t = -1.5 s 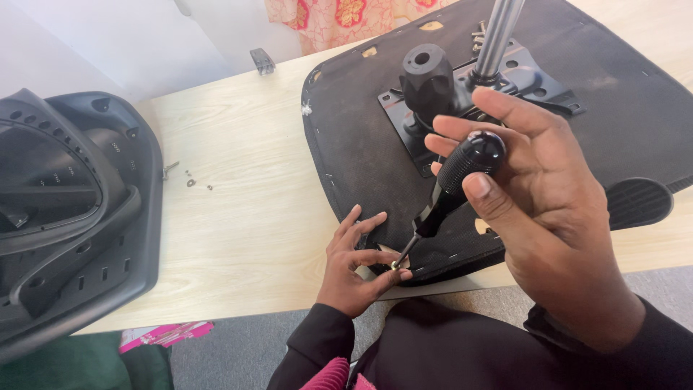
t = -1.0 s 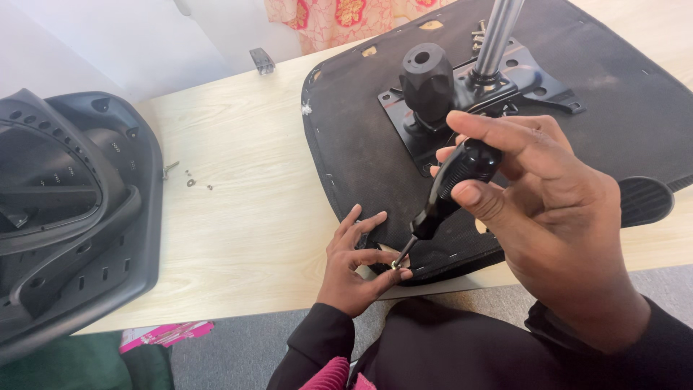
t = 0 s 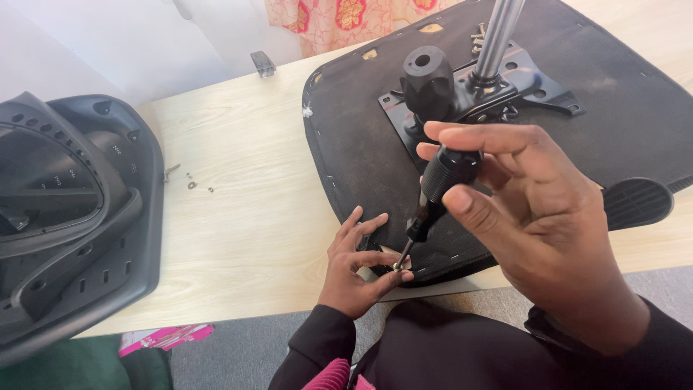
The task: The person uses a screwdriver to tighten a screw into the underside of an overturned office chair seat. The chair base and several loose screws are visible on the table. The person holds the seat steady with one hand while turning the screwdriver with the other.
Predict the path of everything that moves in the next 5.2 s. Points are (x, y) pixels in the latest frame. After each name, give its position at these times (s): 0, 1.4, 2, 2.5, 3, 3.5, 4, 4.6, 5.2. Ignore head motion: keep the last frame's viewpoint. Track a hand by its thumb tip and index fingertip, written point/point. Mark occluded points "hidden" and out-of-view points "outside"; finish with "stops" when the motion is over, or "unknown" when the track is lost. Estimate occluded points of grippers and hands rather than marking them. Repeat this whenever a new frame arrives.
right hand: (457, 192)/(451, 141) (449, 199)/(462, 137) (454, 194)/(465, 135) (465, 188)/(466, 134) (472, 181)/(464, 126) (463, 187)/(461, 136) (449, 201)/(454, 140) (455, 191)/(451, 143) (447, 210)/(465, 146)

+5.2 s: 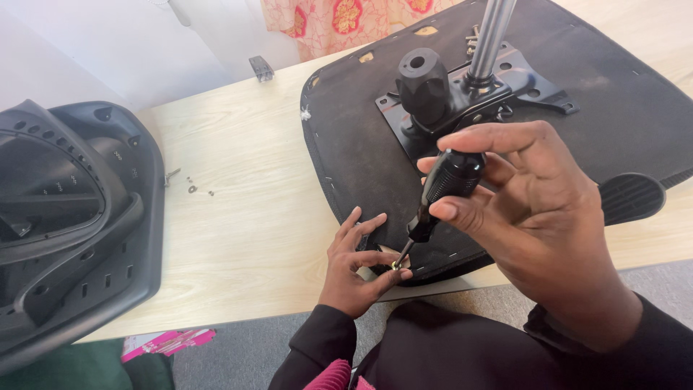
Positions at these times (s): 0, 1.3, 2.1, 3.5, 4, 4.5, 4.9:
black-handled screwdriver: (436, 203) (444, 199) (446, 195) (445, 199) (447, 199) (458, 197) (460, 197)
right hand: (443, 207)/(460, 143) (454, 199)/(460, 136) (463, 196)/(468, 124) (465, 198)/(464, 125) (464, 198)/(464, 128) (479, 190)/(485, 128) (484, 188)/(488, 129)

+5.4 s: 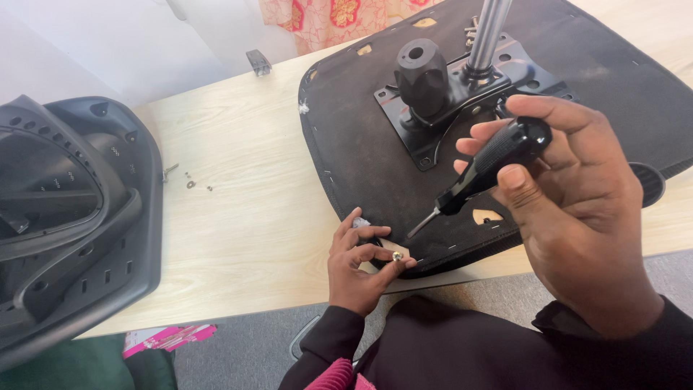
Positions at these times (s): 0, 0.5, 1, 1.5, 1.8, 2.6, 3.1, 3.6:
black-handled screwdriver: (480, 175) (485, 173) (484, 174) (485, 174) (486, 175) (498, 170) (500, 173) (504, 175)
brass-colored screw: (397, 256) (396, 256) (400, 253) (399, 254) (398, 254) (402, 255) (402, 257) (392, 227)
left hand: (409, 263)/(397, 261) (410, 266)/(397, 253) (406, 261)/(396, 257) (406, 264)/(404, 250) (409, 261)/(397, 258) (405, 259)/(402, 253) (411, 261)/(402, 261) (393, 234)/(386, 233)
right hand: (505, 168)/(515, 108) (513, 165)/(525, 107) (508, 168)/(524, 109) (506, 172)/(525, 111) (508, 174)/(523, 115) (521, 162)/(549, 112) (526, 162)/(555, 118) (541, 162)/(575, 127)

